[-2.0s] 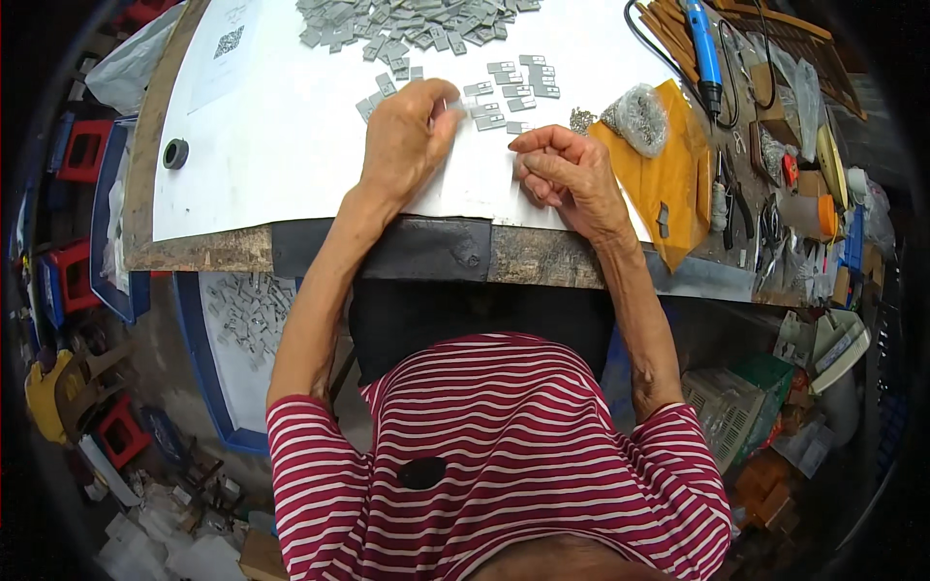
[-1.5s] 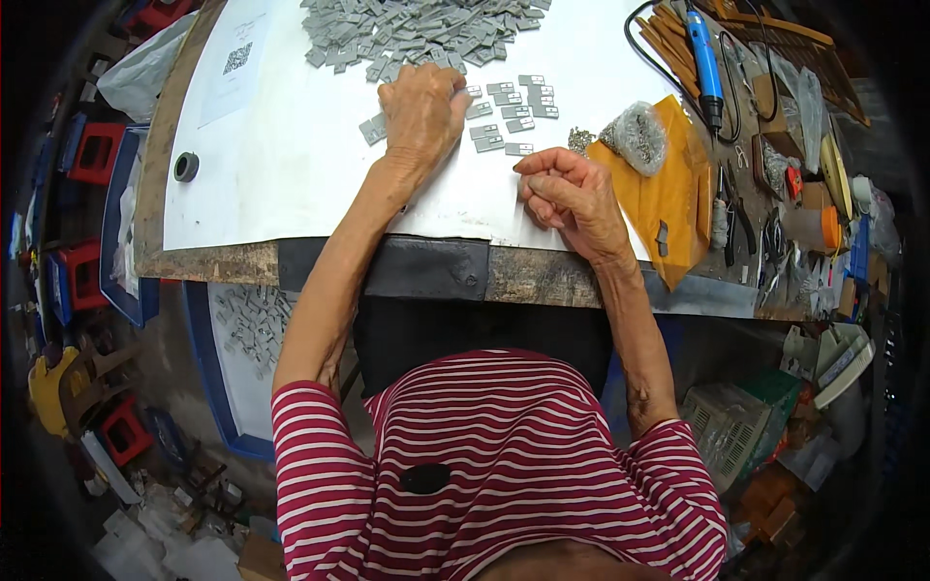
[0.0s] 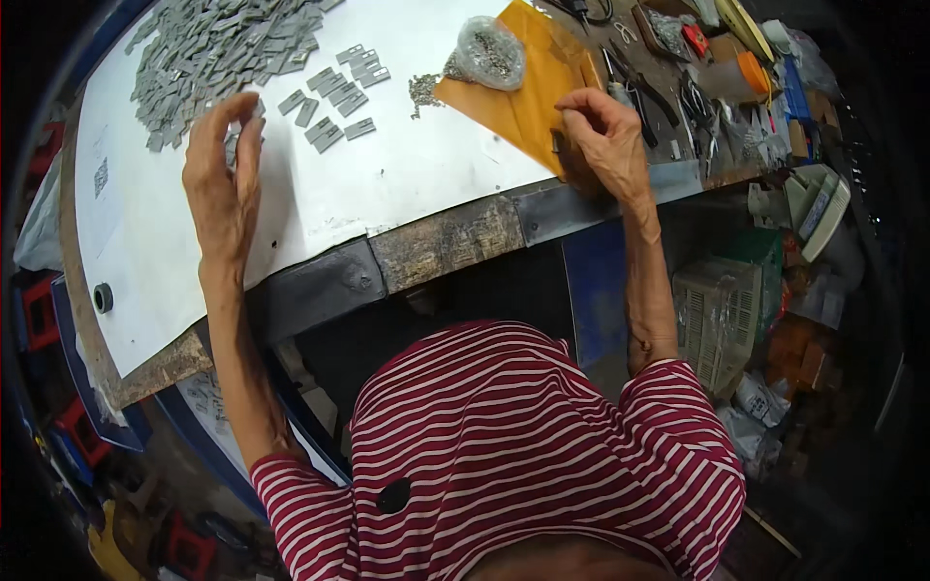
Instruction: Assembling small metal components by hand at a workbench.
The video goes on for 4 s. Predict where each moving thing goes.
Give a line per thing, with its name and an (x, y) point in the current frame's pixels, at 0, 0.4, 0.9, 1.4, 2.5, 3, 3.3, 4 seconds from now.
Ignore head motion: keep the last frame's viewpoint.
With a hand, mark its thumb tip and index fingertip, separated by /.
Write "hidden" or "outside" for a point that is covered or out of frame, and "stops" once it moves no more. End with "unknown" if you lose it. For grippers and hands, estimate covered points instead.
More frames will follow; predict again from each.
small gray rectangular plate: (254, 109) (356, 187) (366, 190) (365, 188) (358, 185) stops
tiny metal insert: hidden hidden hidden hidden (414, 147) (381, 167) (371, 181) (370, 184)
left hand: (259, 121)/(257, 99) (350, 195)/(349, 174) (361, 202)/(360, 180) (362, 202)/(361, 179) (365, 194)/(361, 171) (365, 195)/(355, 173) (364, 196)/(356, 177) (345, 194)/(346, 189)
right hand: (570, 116)/(562, 111) (566, 130)/(565, 123) (565, 135)/(570, 133) (566, 134)/(566, 127) (430, 138)/(420, 148) (390, 160)/(387, 163) (379, 174)/(376, 170) (381, 171)/(377, 161)

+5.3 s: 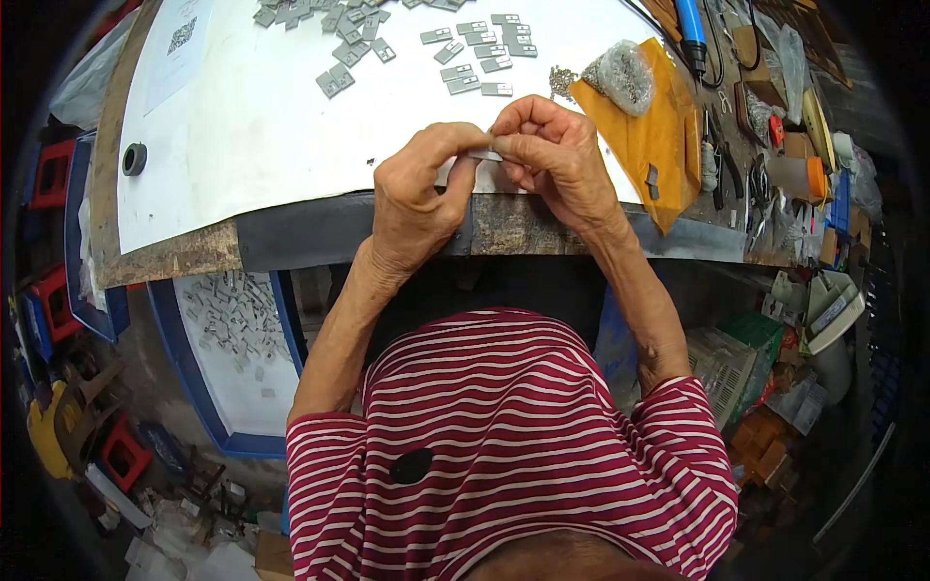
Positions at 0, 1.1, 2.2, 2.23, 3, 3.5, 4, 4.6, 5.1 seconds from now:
small gray rectangular plate: (484, 153) (431, 91) (420, 73) stops
small gray rectangular plate: hidden hidden hidden hidden hidden (409, 39) (471, 125) (483, 132) (488, 134)
left hand: (473, 157)/(488, 140) (427, 103)/(424, 84) (413, 87)/(408, 67) (411, 85)/(405, 64) (372, 61)/(386, 48) (402, 51)/(405, 39) (458, 119)/(468, 119) (472, 128)/(479, 123) (476, 130)/(485, 128)
right hand: (502, 143)/(497, 134) (505, 109)/(487, 113) (517, 255)/(507, 228) (516, 252)/(507, 225) (508, 294)/(497, 279) (667, 194)/(663, 186) (660, 175)/(663, 166) stops

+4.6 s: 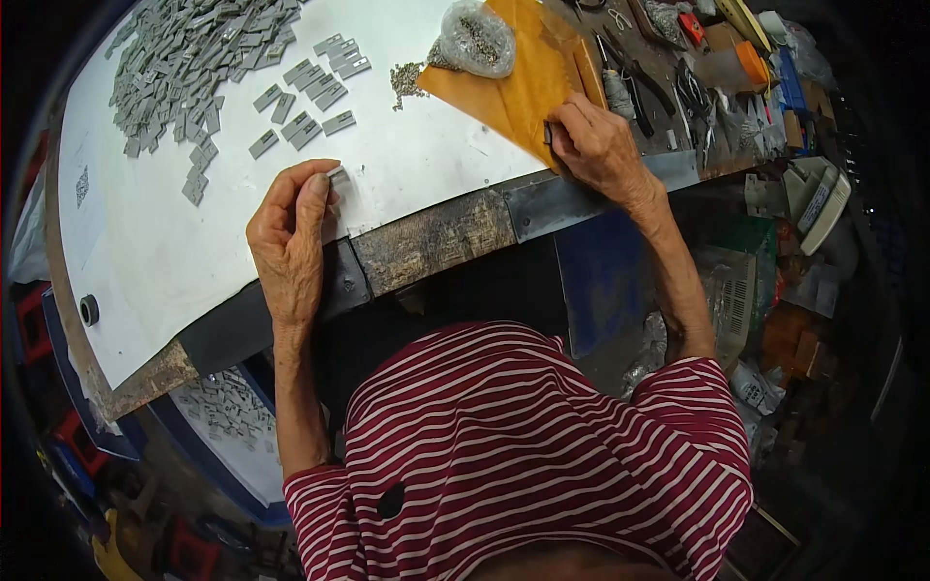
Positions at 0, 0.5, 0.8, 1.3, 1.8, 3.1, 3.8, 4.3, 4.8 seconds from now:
tiny metal insert: hidden hidden hidden hidden (465, 134) (360, 166) (356, 170) (350, 165) (347, 163)
left hand: (320, 179)/(332, 167) (325, 179)/(338, 169) (327, 180)/(341, 170) (329, 181)/(343, 171) (329, 178)/(338, 168) (338, 179)/(350, 161) (336, 181)/(349, 165) (347, 187)/(342, 165) (341, 186)/(333, 167)
right hand: (559, 126)/(561, 120) (563, 125)/(564, 117) (557, 127)/(560, 121) (564, 127)/(565, 120) (479, 125)/(470, 130) (369, 162)/(364, 151) (361, 170)/(359, 162) (359, 157)/(357, 153) (359, 145)/(350, 153)

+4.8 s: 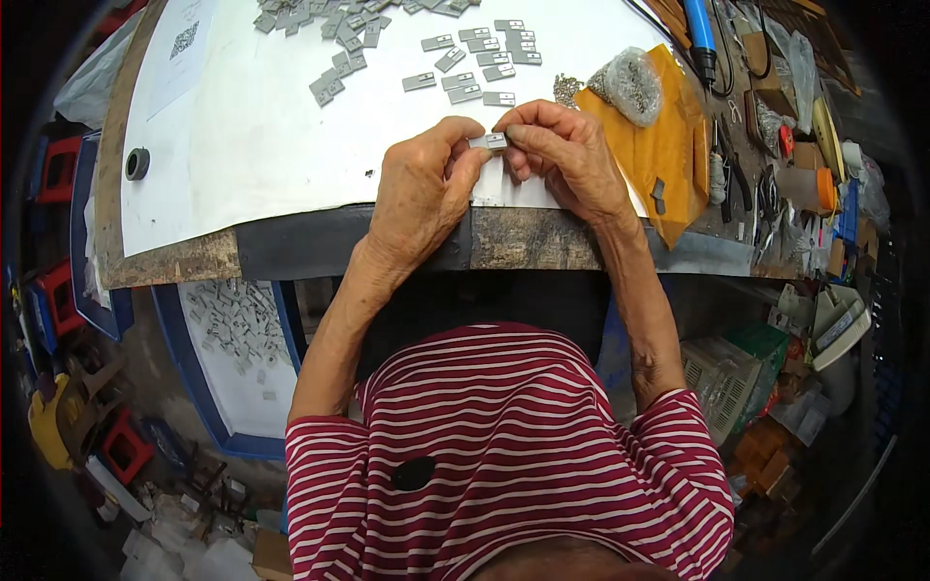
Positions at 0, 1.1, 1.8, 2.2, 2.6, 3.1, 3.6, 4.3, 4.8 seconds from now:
small gray rectangular plate: (418, 81) (418, 81) (442, 56) stops
small gray rectangular plate: (488, 141) (412, 106) (439, 69) stops
small gray rectangular plate: hidden hidden hidden (321, 84) (333, 100) (342, 117) (350, 122) (357, 129) (402, 118)
small gray rectangular plate: hidden hidden hidden (336, 87) (358, 96) (371, 103) stops
left hand: (484, 155)/(481, 135) (405, 117)/(399, 97) (428, 72)/(422, 60) (331, 88)/(328, 76) (343, 108)/(339, 90) (347, 122)/(344, 101) (351, 134)/(346, 106) (370, 141)/(351, 117) (397, 133)/(392, 133)
right hand: (517, 128)/(501, 130) (514, 143)/(500, 142) (532, 165)/(518, 168) (536, 170)/(523, 170) (608, 200)/(599, 191) (670, 189)/(671, 181) (665, 189)/(669, 190) (562, 163)/(560, 164) (490, 135)/(482, 136)

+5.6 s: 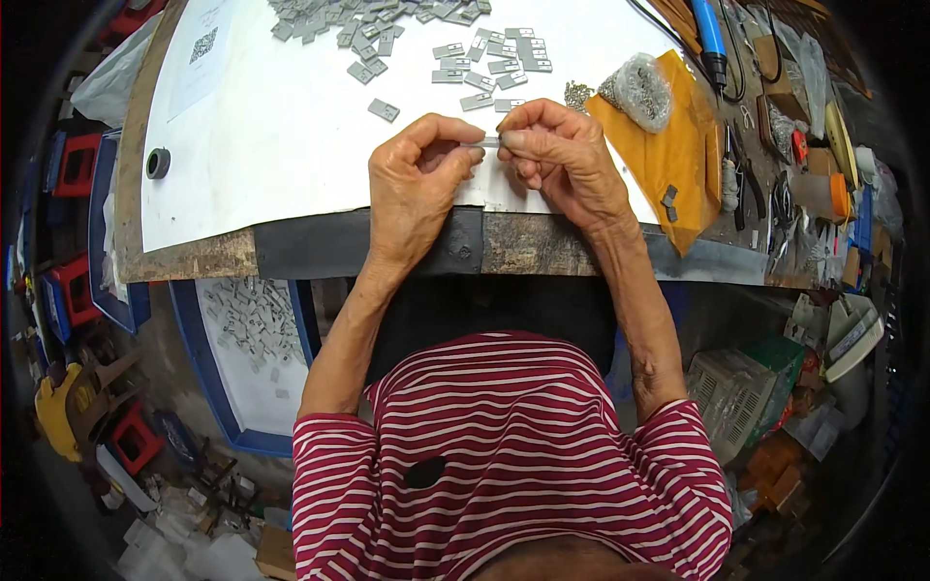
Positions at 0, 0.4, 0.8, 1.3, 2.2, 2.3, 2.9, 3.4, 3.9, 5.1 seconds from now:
small gray rectangular plate: (485, 142) (489, 149) (499, 178) (498, 168) (495, 172) (496, 171) (500, 169) (499, 166) (444, 113) (436, 98)
tiny metal insert: (498, 139) (496, 145) hidden hidden (505, 169) (504, 168) (508, 165) (507, 161) hidden hidden
left hand: (474, 152)/(478, 139) (473, 158)/(483, 147) (482, 176)/(496, 178) (494, 186)/(502, 155) (494, 188)/(494, 161) (493, 185)/(491, 163) (494, 184)/(492, 159) (490, 178)/(489, 157) (443, 124)/(433, 115) (368, 118)/(361, 100)
right hand: (516, 134)/(504, 125) (511, 144)/(503, 135) (518, 175)/(508, 166) (519, 164)/(509, 164) (519, 166)/(513, 167) (521, 162)/(511, 163) (525, 158)/(512, 157) (518, 150)/(509, 154) (531, 148)/(513, 148) (577, 194)/(563, 184)

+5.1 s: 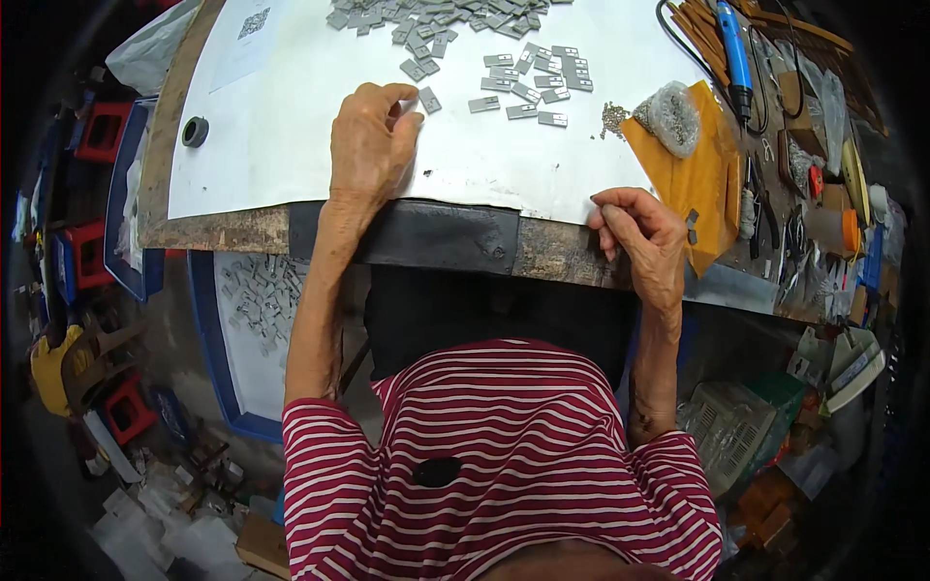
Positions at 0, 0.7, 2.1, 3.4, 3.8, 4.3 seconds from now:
small gray rectangular plate: (429, 100) (445, 108) (591, 179) (565, 169) (564, 181) (563, 186)
left hand: (416, 115)/(410, 98) (412, 111)/(405, 96) (531, 169)/(526, 155) (540, 175)/(539, 159) (546, 186)/(549, 172) (549, 189)/(554, 176)
right hand: (607, 209)/(595, 198) (714, 216)/(708, 208) (703, 218)/(708, 215) (580, 164)/(571, 157) (572, 182)/(572, 176) (572, 188)/(570, 181)

